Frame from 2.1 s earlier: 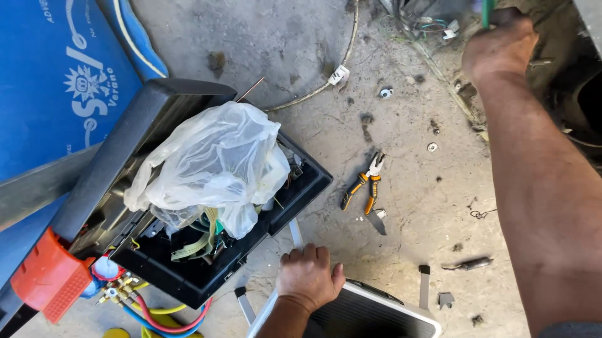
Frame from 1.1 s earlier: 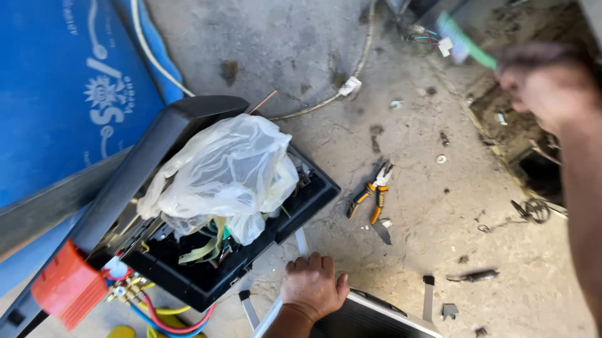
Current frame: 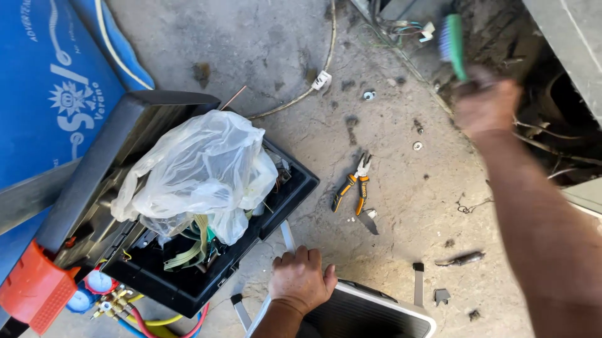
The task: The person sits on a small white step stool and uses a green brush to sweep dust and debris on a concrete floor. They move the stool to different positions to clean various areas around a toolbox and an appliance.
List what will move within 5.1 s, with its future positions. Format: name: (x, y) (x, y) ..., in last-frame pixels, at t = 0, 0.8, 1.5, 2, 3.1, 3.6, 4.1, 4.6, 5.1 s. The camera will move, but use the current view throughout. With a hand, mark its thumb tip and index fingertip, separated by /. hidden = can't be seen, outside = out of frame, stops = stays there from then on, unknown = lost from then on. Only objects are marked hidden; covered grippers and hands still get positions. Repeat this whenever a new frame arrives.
green hand brush: (454, 49) (411, 98) (393, 80) (393, 100) (481, 63) (460, 76) (432, 114) (417, 135) (439, 124)
right hand: (484, 81)/(470, 67) (410, 128)/(414, 109) (385, 114)/(392, 93) (393, 134)/(393, 117) (507, 92)/(490, 77) (472, 107)/(478, 96) (438, 146)/(438, 135) (436, 158)/(441, 128) (431, 162)/(435, 135)

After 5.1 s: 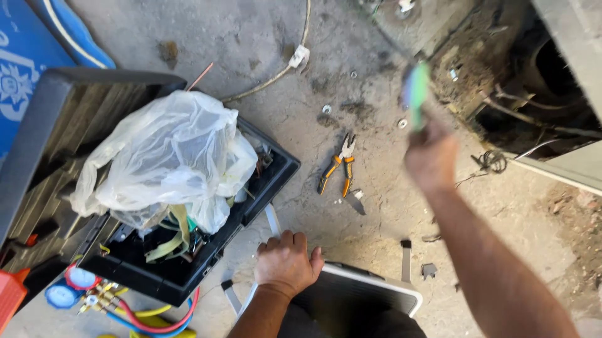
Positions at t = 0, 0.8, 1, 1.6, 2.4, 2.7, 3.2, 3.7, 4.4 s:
green hand brush: (417, 96) hidden hidden (401, 87) (369, 95) (405, 71) (371, 151) (378, 157) (378, 157)
white step stool with black top: (339, 302) (339, 302) (339, 302) (339, 302) (339, 302) (339, 302) (339, 302) (339, 302) (309, 291)
left hand: (316, 252)/(297, 248) (317, 254)/(296, 251) (316, 254)/(295, 251) (315, 256)/(295, 250) (316, 253)/(295, 249) (316, 254)/(296, 249) (317, 251)/(297, 246) (316, 244)/(299, 234) outside
right hand: (411, 137)/(415, 109) (474, 7)/(478, 16) (497, 36)/(506, 39) (418, 117)/(415, 91) (397, 117)/(394, 92) (408, 116)/(409, 91) (377, 180)/(378, 165) (315, 285)/(329, 248) (306, 268)/(317, 238)

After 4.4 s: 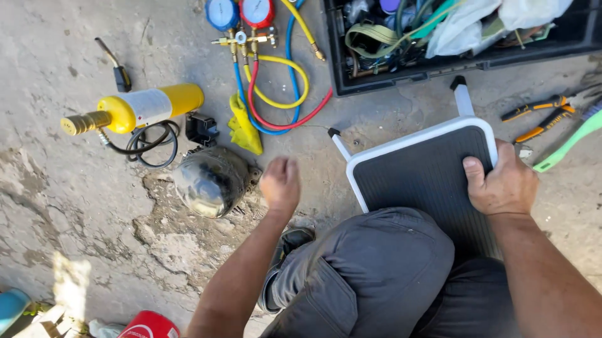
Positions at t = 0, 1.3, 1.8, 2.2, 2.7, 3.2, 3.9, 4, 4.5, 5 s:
white step stool with black top: (428, 188) hidden hidden (426, 268) (446, 224) (435, 222) (433, 235) (431, 237) (438, 240) (438, 240)
left hand: (295, 163)/(295, 169) (268, 226)/(267, 228) (340, 225)/(334, 195) (376, 279)/(360, 281) (343, 173)/(342, 175) (357, 144)/(367, 140) (514, 162)/(493, 151) (510, 160)/(491, 149) (506, 170)/(494, 149) (499, 157)/(488, 150)

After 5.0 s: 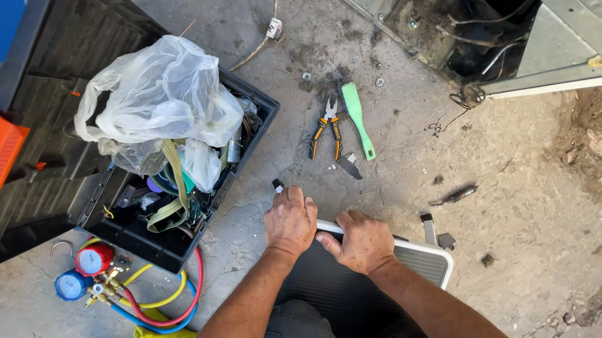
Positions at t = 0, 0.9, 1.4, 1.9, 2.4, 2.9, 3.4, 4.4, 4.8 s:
metal nut with washer: (306, 76) (306, 76) (306, 76) (306, 76) (306, 76) hidden hidden (310, 273) (269, 289)
flat metal washer: (380, 82) (381, 83) (381, 83) hidden hidden hidden hidden (320, 282) hidden
small metal nut: (379, 65) (379, 65) hidden hidden hidden hidden hidden (313, 304) hidden
left hand: (310, 201)/(300, 202) (305, 213)/(301, 207) (306, 213)/(301, 207) (308, 213)/(302, 202) (311, 213)/(303, 206) (308, 207)/(302, 204) (315, 215)/(320, 212) (290, 237)/(333, 239) (244, 272)/(248, 270)
right hand: (318, 238)/(341, 227) (379, 71)/(381, 69) (387, 91)/(382, 82) (377, 73)/(375, 57) (316, 79)/(308, 74) (340, 76)/(340, 82) (374, 176)/(373, 186) (332, 265)/(329, 274) (354, 237)/(361, 208)

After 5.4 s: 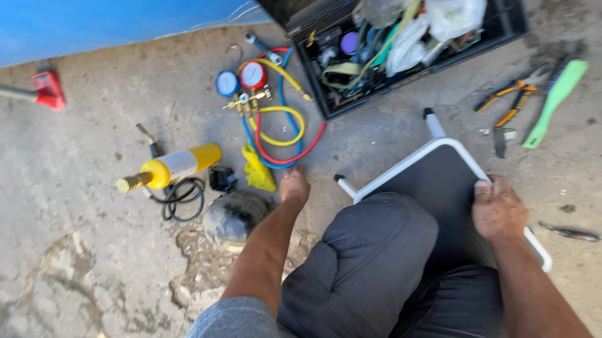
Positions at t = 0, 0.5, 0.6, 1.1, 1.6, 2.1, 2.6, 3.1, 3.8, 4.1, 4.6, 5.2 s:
green hand brush: (555, 101) (555, 101) (555, 101) (555, 101) (555, 101) (555, 101) (555, 101) (555, 101) (555, 101) (555, 101) (559, 97) outside
open black toolbox with contents: (395, 42) (395, 42) (395, 42) (362, 21) (331, 26) (279, 28) (386, 26) stops
metal nut with washer: (330, 175) (294, 175) (294, 175) (294, 175) (294, 175) (294, 175) (294, 175) hidden hidden hidden hidden hidden
left hand: (301, 182)/(302, 174) (313, 130)/(296, 130) (307, 82)/(283, 85) (297, 68)/(282, 55) (265, 76)/(255, 62) (221, 86)/(205, 72) (233, 81)/(208, 71) (463, 91)/(457, 83) (482, 55)/(461, 56) (485, 56)/(467, 55) (481, 48)/(463, 53) (481, 49)/(465, 54)
right hand: (483, 181)/(488, 178) (477, 180)/(480, 176) (479, 180)/(481, 176) (476, 182)/(479, 179) (478, 182)/(481, 177) (481, 181)/(484, 178) (485, 181)/(486, 177) (482, 178)/(492, 174) (489, 165)/(489, 169) (509, 147)/(491, 161) (543, 113)/(547, 120) outside

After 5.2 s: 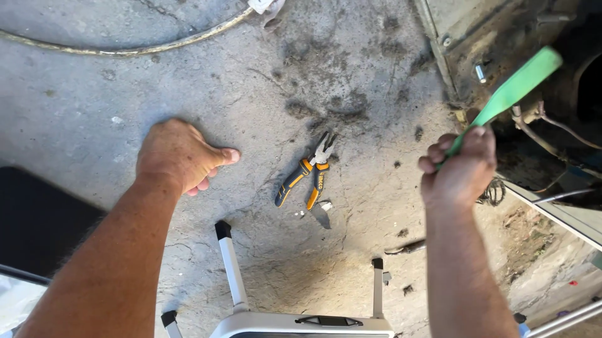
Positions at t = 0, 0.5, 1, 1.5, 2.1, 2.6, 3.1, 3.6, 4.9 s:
green hand brush: (503, 99) (473, 138) (495, 118) (480, 114) (453, 139) (403, 49) (393, 24) (536, 36) (523, 45)
left hand: (233, 158)/(215, 172) (233, 157)/(214, 170) (231, 157)/(212, 169) (230, 158)/(212, 172) (228, 158)/(207, 171) (227, 157)/(204, 171) (236, 156)/(206, 175) (236, 154)/(207, 173) (231, 155)/(203, 180)
right hand: (480, 139)/(470, 129) (459, 175)/(439, 166) (476, 143)/(463, 139) (457, 144)/(451, 147) (433, 175)/(420, 179) (409, 107)/(404, 100) (391, 90)/(383, 83) (503, 121)/(503, 109) (523, 121)/(506, 106)

